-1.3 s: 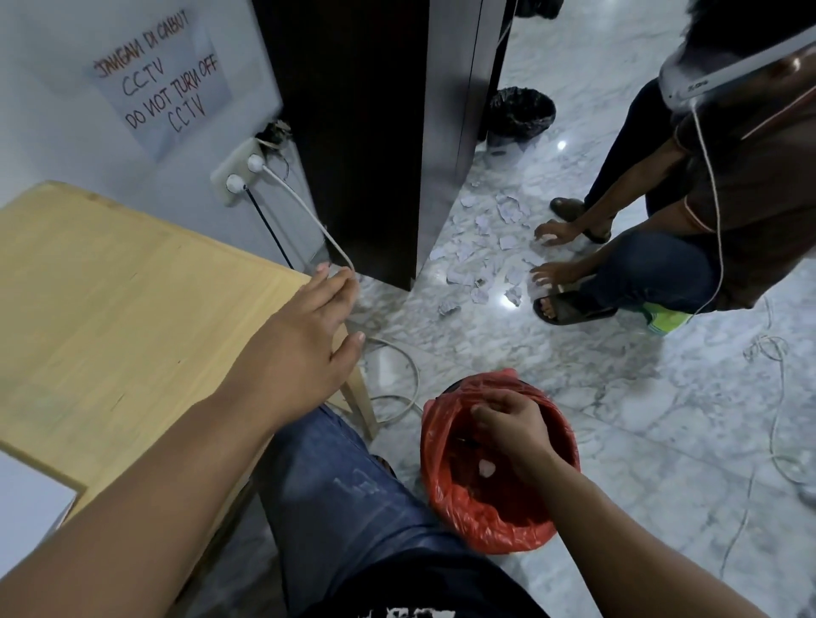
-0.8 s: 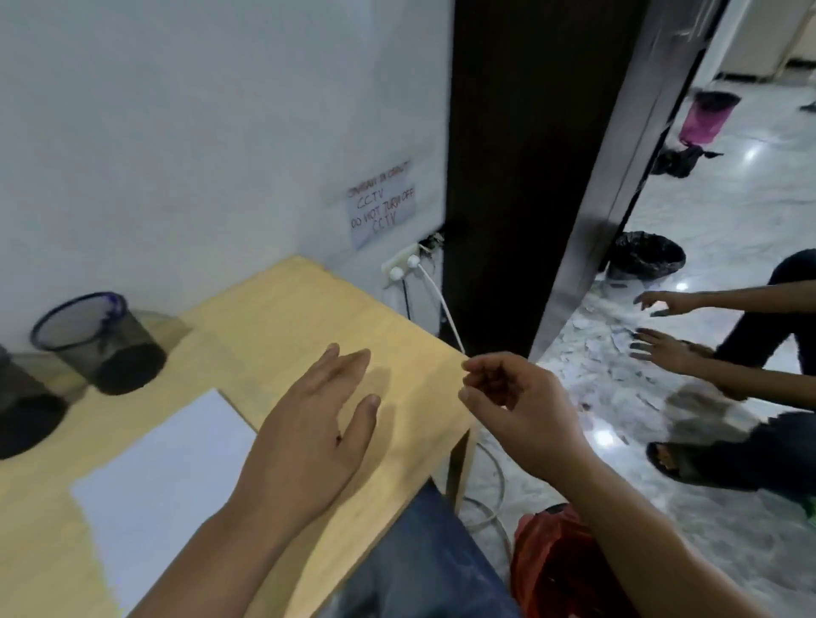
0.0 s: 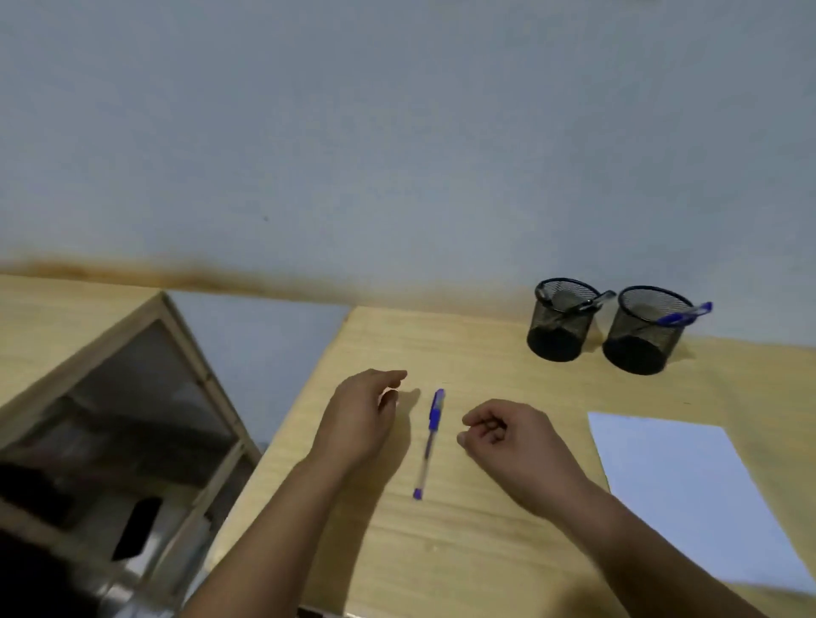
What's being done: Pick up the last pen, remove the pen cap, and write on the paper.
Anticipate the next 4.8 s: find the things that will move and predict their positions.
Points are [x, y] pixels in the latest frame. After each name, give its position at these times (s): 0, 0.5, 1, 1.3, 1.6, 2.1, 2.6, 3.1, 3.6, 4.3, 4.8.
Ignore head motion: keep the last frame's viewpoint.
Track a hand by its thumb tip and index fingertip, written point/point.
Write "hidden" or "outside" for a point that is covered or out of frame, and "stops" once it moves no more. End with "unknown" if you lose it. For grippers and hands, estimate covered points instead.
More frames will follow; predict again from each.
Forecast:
blue ballpoint pen with clear barrel: [428, 447] [441, 448] [535, 429] [641, 443] [689, 461] [732, 484] [770, 447] [727, 394] [734, 401] stops
clear pen cap with blue clip: [439, 401] [406, 406] [499, 417] [590, 423] [624, 436] [554, 400] [562, 402] [564, 398] [561, 394] stops
left hand: [389, 392]/[405, 372] [400, 401]/[412, 378] [493, 414]/[499, 408] [585, 423]/[591, 422] [614, 434]/[622, 435] [543, 406]/[552, 404] [623, 472]/[605, 427] [632, 469]/[598, 406] [636, 477]/[598, 412] [632, 484]/[593, 423] [627, 484]/[590, 424]
right hand: [461, 435]/[464, 430] [436, 438]/[425, 425] [519, 426]/[513, 424] [608, 430]/[611, 440] [649, 443]/[659, 455] [706, 447]/[687, 429] [712, 425]/[713, 407] [682, 395]/[675, 395] [671, 412]/[681, 409] [663, 412]/[674, 415] [663, 412]/[673, 413]

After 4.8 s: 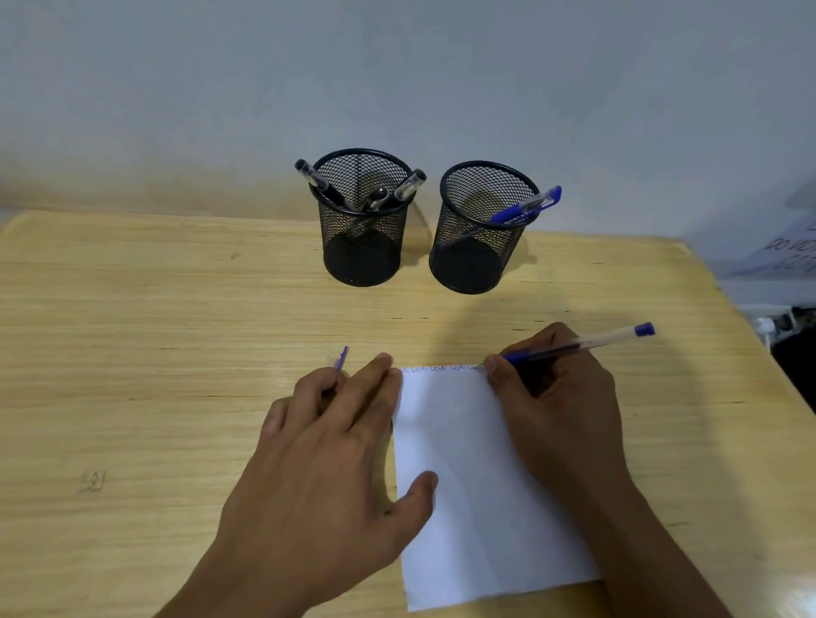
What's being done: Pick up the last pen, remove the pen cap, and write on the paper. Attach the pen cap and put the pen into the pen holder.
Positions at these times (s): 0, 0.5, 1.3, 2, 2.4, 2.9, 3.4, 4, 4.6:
blue ballpoint pen with clear barrel: [570, 347] [574, 348] [578, 348] [615, 349] [639, 370] [659, 452] [626, 445] [602, 447] [610, 363]
clear pen cap with blue clip: [340, 361] [339, 361] [341, 361] [342, 367] [337, 373] [332, 379] [411, 448] [473, 463] [504, 390]
left hand: [430, 486]/[397, 389] [429, 487]/[394, 393] [430, 484]/[398, 391] [437, 486]/[404, 380] [428, 477]/[405, 398] [328, 382]/[330, 392] [384, 448]/[411, 446] [448, 458]/[486, 473] [493, 396]/[513, 390]
right hand: [491, 360]/[502, 362] [492, 356]/[507, 357] [501, 357]/[511, 357] [537, 345]/[545, 350] [552, 374]/[557, 371] [556, 443]/[562, 431] [532, 447]/[546, 446] [504, 452]/[513, 451] [535, 373]/[544, 357]

